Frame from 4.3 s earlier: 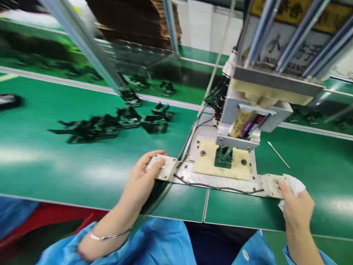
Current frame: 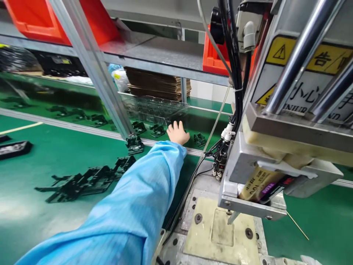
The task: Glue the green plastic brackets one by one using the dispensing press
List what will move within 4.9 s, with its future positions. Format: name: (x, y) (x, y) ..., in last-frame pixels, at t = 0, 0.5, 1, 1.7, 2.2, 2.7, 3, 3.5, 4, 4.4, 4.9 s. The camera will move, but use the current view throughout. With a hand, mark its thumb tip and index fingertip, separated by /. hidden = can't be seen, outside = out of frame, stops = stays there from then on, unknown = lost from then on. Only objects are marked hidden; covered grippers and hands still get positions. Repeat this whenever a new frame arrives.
green plastic bracket: hidden hidden outside (228, 228) stops

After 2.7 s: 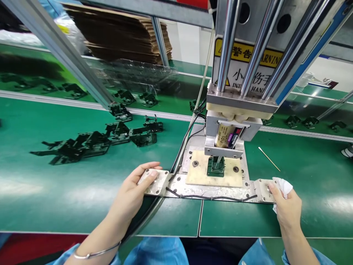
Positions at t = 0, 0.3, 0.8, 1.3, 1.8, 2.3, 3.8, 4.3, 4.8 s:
green plastic bracket: (216, 166) (216, 166) (216, 166) (216, 166) (216, 166) (216, 166) (216, 166) (214, 183) outside
white wiping cloth: (283, 188) (284, 188) (286, 188) (287, 186) (287, 186) (287, 187) (286, 187) (286, 188) (264, 253)
left hand: (159, 169)/(158, 165) (159, 169)/(158, 165) (162, 170)/(158, 165) (166, 173)/(159, 166) (166, 173)/(159, 166) (166, 173)/(159, 166) (208, 181)/(202, 146) (221, 173)/(213, 176) (202, 225)/(228, 250)
right hand: (269, 182)/(272, 181) (269, 183)/(273, 181) (270, 182)/(275, 181) (272, 182)/(278, 182) (273, 183)/(278, 186) (272, 183)/(277, 183) (273, 183)/(277, 182) (270, 183)/(275, 184) outside/(247, 254)

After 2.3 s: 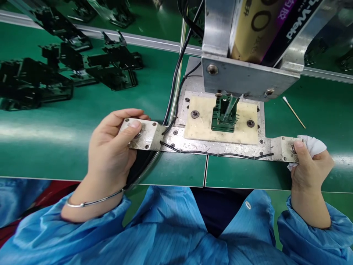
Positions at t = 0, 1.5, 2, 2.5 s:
green plastic bracket: (224, 116) (224, 116) (220, 139) (193, 252)
white wiping cloth: (312, 146) (310, 147) (306, 148) (292, 229)
left hand: (150, 123)/(140, 113) (211, 136)/(200, 84) (231, 126)/(218, 131) (202, 205)/(239, 216)
right hand: (293, 141)/(297, 142) (294, 142)/(296, 140) (288, 142)/(291, 142) outside/(263, 221)

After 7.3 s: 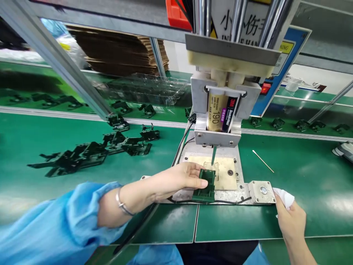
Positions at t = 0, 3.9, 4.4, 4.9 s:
green plastic bracket: (205, 185) (212, 167) stops
white wiping cloth: (285, 198) (272, 183) (281, 190) (282, 192)
right hand: (274, 194)/(274, 192) (260, 178)/(262, 185) (267, 185)/(271, 184) (267, 186)/(272, 187)

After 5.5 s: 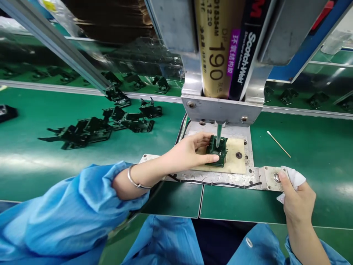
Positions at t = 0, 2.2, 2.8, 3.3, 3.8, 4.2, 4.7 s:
green plastic bracket: (141, 126) (177, 160) (216, 150) stops
white wiping cloth: (294, 178) (288, 175) (287, 174) (288, 175) stops
left hand: (220, 159)/(219, 141) (180, 152)/(184, 141) (218, 160)/(214, 138) (155, 155)/(159, 149) stops
right hand: (278, 172)/(282, 171) (278, 170)/(276, 172) stops

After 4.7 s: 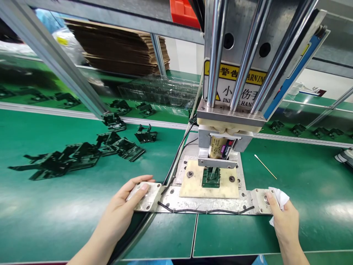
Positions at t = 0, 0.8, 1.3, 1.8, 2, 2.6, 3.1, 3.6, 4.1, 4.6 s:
green plastic bracket: (211, 177) (211, 177) (211, 177) (211, 177) (211, 177) (211, 177) (211, 177) (204, 219) outside outside
white wiping cloth: (280, 197) (280, 198) (282, 198) (285, 198) (285, 198) (285, 199) (284, 198) (283, 196) outside outside
left hand: (149, 182)/(150, 178) (150, 183)/(150, 178) (152, 183)/(150, 179) (156, 183)/(152, 179) (156, 183)/(151, 179) (153, 184)/(152, 177) (213, 190)/(206, 160) (210, 192)/(205, 208) outside outside/(220, 249)

